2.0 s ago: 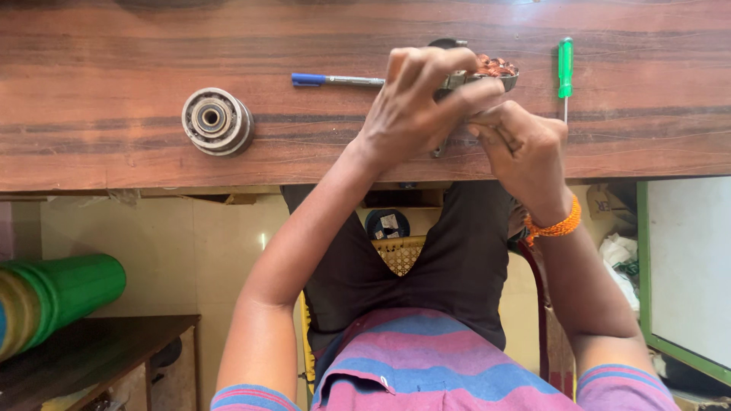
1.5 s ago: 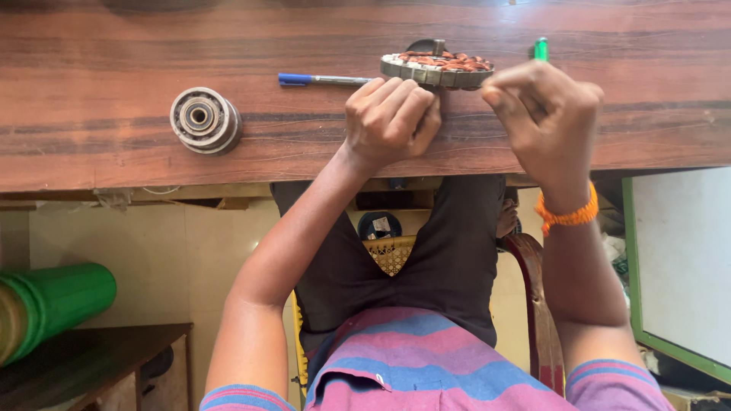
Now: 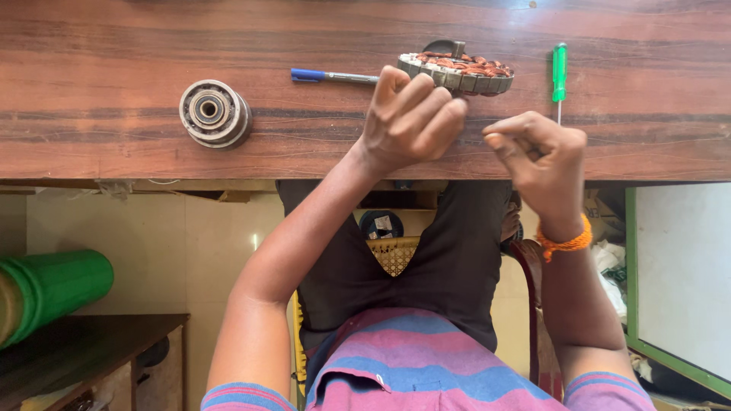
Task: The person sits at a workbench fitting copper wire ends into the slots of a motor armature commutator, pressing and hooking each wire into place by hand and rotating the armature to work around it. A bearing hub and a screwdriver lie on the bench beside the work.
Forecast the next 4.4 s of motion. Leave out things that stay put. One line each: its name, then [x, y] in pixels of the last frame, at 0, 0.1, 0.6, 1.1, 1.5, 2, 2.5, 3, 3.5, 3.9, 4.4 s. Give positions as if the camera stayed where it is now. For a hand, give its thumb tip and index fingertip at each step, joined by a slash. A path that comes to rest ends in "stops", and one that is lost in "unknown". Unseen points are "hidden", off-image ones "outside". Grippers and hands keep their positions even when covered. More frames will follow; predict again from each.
copper-wound motor armature with shaft: [456, 72] [455, 73] [451, 71] [467, 78] [464, 71] [457, 69] [460, 69] [469, 82] [457, 74] [456, 75] [464, 78]
thin copper wire strand: [482, 132] [492, 127] [457, 45] [515, 72] [463, 137] [497, 89] [474, 37] [506, 103] [463, 146] [477, 68] [464, 50]
left hand: [459, 102]/[450, 107] [448, 97]/[438, 111] [444, 93]/[434, 104] [473, 100]/[477, 46] [473, 110]/[482, 100] [442, 91]/[434, 103] [456, 96]/[462, 89] [470, 100]/[485, 64] [471, 107]/[465, 105] [445, 98]/[436, 100] [448, 102]/[441, 98]
right hand: [491, 132]/[492, 131] [501, 127]/[502, 126] [467, 34]/[472, 36] [520, 69]/[526, 67] [466, 133]/[472, 135] [506, 87]/[511, 88] [481, 33]/[482, 34] [516, 104]/[519, 99] [469, 146]/[472, 141] [485, 69]/[490, 67] [472, 42]/[472, 41]

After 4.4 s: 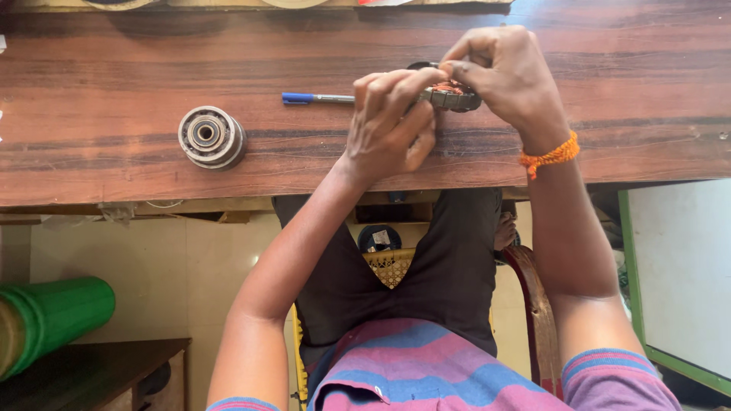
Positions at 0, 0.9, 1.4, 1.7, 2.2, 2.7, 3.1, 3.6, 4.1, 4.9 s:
copper-wound motor armature with shaft: [442, 95] [435, 90] [427, 89] [431, 90] [451, 98] [436, 88] [434, 89] [451, 96] [449, 96] [426, 89]
thin copper wire strand: [441, 69] [461, 142] [431, 68] [446, 70] [458, 117] [478, 134] [444, 68] [469, 72] [458, 125] [445, 77]
left hand: [429, 117]/[421, 115] [440, 111]/[430, 120] [420, 109]/[410, 123] [422, 111]/[418, 110] [450, 121]/[453, 89] [441, 110]/[423, 125] [429, 109]/[419, 112] [454, 116]/[454, 78] [450, 114]/[459, 84] [424, 114]/[411, 120]
right hand: [448, 62]/[448, 60] [468, 142]/[470, 140] [439, 61]/[442, 62] [455, 62]/[455, 60] [467, 116]/[469, 112] [485, 132]/[489, 134] [453, 63]/[459, 65] [475, 66]/[476, 60] [464, 128]/[460, 122] [453, 70]/[460, 75]

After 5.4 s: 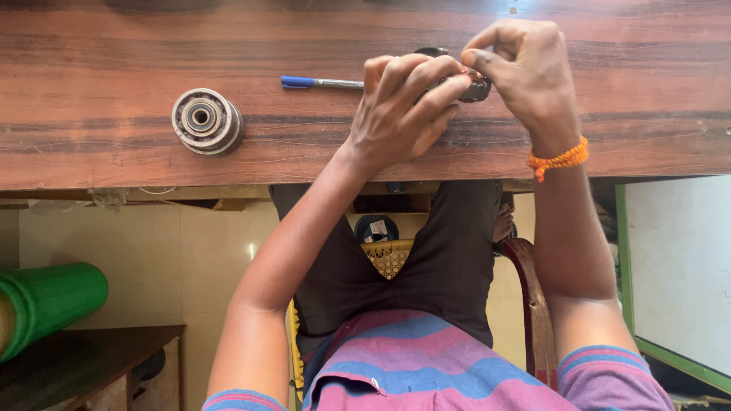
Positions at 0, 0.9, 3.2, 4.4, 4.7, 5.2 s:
copper-wound motor armature with shaft: [452, 80] [453, 82] hidden [425, 74] stops
thin copper wire strand: [461, 58] [428, 131] hidden [424, 151] [429, 136] [432, 54]
left hand: [454, 109]/[456, 80] [442, 98]/[457, 78] [235, 139]/[227, 139] [390, 159]/[421, 152] [395, 126]/[412, 117] [410, 112]/[364, 45]
right hand: [469, 52]/[467, 47] [437, 133]/[437, 132] unknown

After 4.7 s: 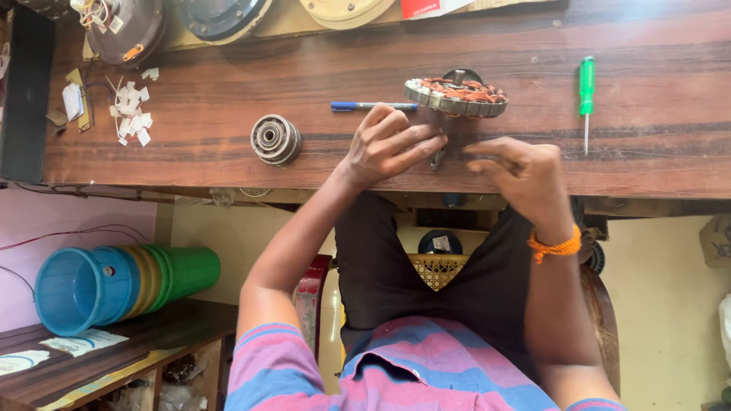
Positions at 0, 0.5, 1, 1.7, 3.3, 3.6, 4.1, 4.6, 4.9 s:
copper-wound motor armature with shaft: [456, 97] [451, 97] [453, 97] [467, 100] hidden hidden hidden [474, 90] [463, 92]
thin copper wire strand: [464, 155] [457, 79] [493, 65] [485, 141] hidden hidden hidden [514, 126] [494, 74]
left hand: [429, 146]/[444, 138] [442, 132]/[395, 76] [444, 124]/[424, 96] [473, 122]/[463, 90] [488, 96]/[491, 63] [485, 100]/[512, 87] [488, 103]/[501, 90] [465, 124]/[461, 119] [467, 120]/[459, 117]
right hand: [475, 160]/[473, 150] [464, 76]/[473, 77] [500, 61]/[501, 57] [497, 138]/[492, 134] [521, 129]/[517, 126] [515, 128]/[515, 125] [526, 126]/[529, 114] [520, 128]/[525, 125] [504, 76]/[504, 77]

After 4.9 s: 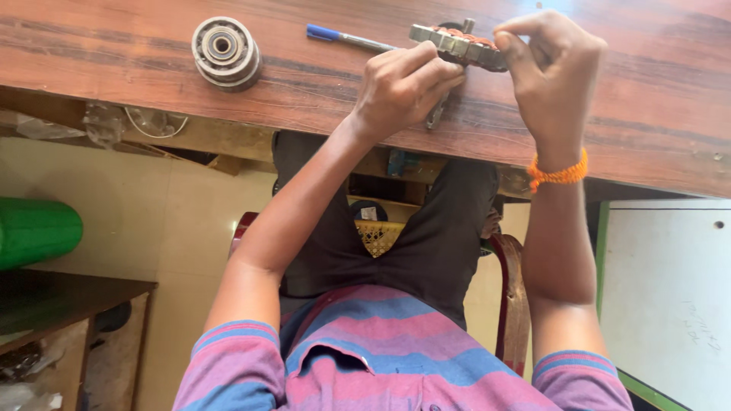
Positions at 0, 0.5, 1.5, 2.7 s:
copper-wound motor armature with shaft: [460, 47] [460, 46] [475, 54] [457, 48]
thin copper wire strand: [495, 34] [476, 19] [453, 104] [468, 26]
left hand: [458, 78]/[452, 72] [450, 70]/[441, 76] [466, 83]/[480, 62] [440, 65]/[428, 67]
right hand: [504, 39]/[503, 40] [483, 16]/[487, 15] [459, 106]/[464, 101] [476, 23]/[474, 22]

